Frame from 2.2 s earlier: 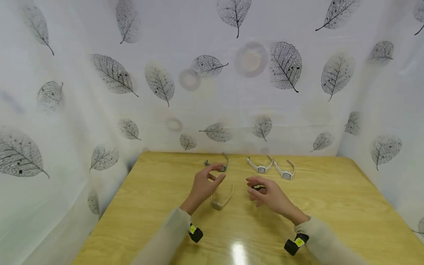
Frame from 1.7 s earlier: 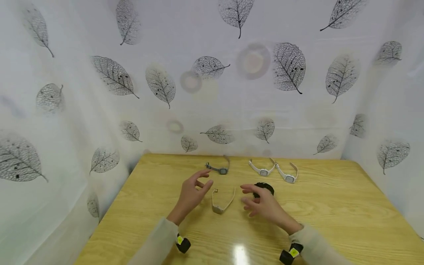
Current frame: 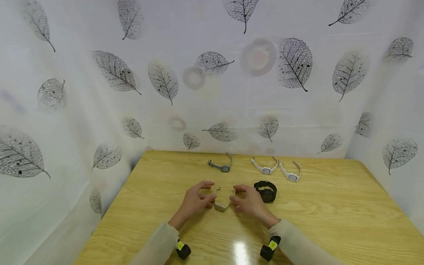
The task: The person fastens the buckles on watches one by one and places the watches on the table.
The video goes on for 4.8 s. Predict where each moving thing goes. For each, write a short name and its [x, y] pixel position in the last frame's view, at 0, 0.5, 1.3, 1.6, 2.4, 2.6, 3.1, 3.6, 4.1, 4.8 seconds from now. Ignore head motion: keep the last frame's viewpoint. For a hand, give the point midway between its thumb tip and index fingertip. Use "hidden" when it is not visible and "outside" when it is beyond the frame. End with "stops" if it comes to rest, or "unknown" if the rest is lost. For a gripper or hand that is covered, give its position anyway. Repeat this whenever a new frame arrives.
beige watch: [221, 205] [222, 205] [222, 206] [222, 204] [222, 194] [223, 193] [225, 193] [226, 197] stops
left hand: [215, 190] [219, 194] [219, 196] [218, 195] [217, 184] [218, 184] [217, 182] [218, 179] [218, 181] [223, 181]
right hand: [231, 193] [228, 194] [228, 194] [229, 194] [232, 181] [233, 181] [235, 177] [234, 175] [233, 182] [229, 185]

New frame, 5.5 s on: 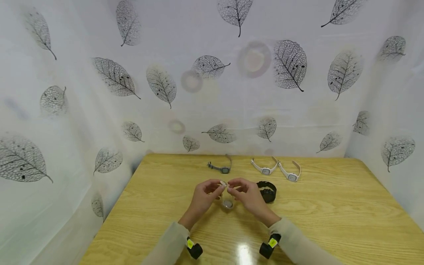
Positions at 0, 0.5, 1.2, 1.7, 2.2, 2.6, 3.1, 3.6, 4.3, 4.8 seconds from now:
right hand: [227, 187] [227, 187] [226, 192] [226, 195] [225, 194] [226, 193] [226, 180] [220, 182] [229, 176] [233, 177]

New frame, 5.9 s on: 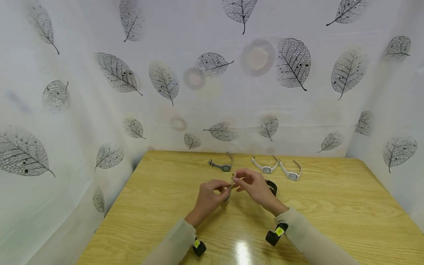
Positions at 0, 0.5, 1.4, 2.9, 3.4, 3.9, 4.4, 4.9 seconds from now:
right hand: [233, 178] [232, 179] [233, 178] [230, 179] [231, 182] [230, 186] [231, 184] [228, 187]

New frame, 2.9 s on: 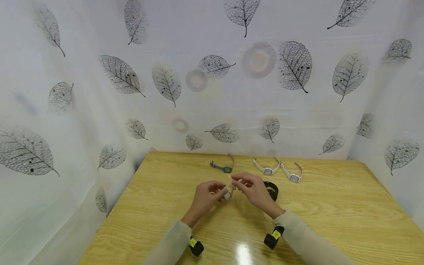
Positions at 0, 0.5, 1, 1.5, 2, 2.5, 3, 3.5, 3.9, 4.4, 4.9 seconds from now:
left hand: [227, 188] [227, 187] [227, 187] [226, 187] [227, 187] [226, 187] [228, 187] [225, 183] [221, 177] [222, 178] [226, 186]
right hand: [232, 180] [232, 183] [231, 187] [232, 185] [229, 188] [231, 186] [229, 189] [230, 182] [231, 183] stops

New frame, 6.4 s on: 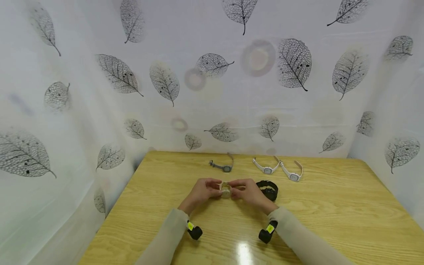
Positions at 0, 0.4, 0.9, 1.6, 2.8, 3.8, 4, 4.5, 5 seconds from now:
left hand: [222, 188] [222, 189] [222, 189] [220, 177] [217, 157] [219, 160] [220, 161] [222, 163] [222, 164]
right hand: [229, 187] [229, 188] [228, 189] [232, 178] [232, 157] [229, 158] [229, 159] [229, 161] [229, 162]

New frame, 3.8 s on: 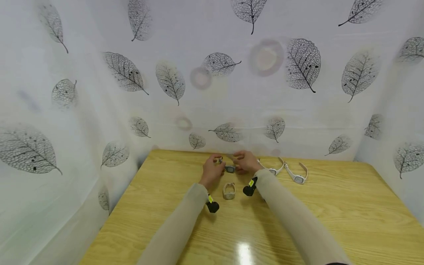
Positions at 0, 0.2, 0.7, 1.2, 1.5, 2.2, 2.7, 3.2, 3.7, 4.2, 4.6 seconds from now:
gray watch: [229, 169] [230, 168] [230, 168] [230, 169] [231, 169] [230, 167] [231, 167] [232, 169] [231, 171] [233, 175] [233, 179]
left hand: [223, 160] [224, 161] [226, 163] [226, 164] [226, 165] [224, 163] [224, 161] [226, 162] [226, 163] [227, 166] [228, 169]

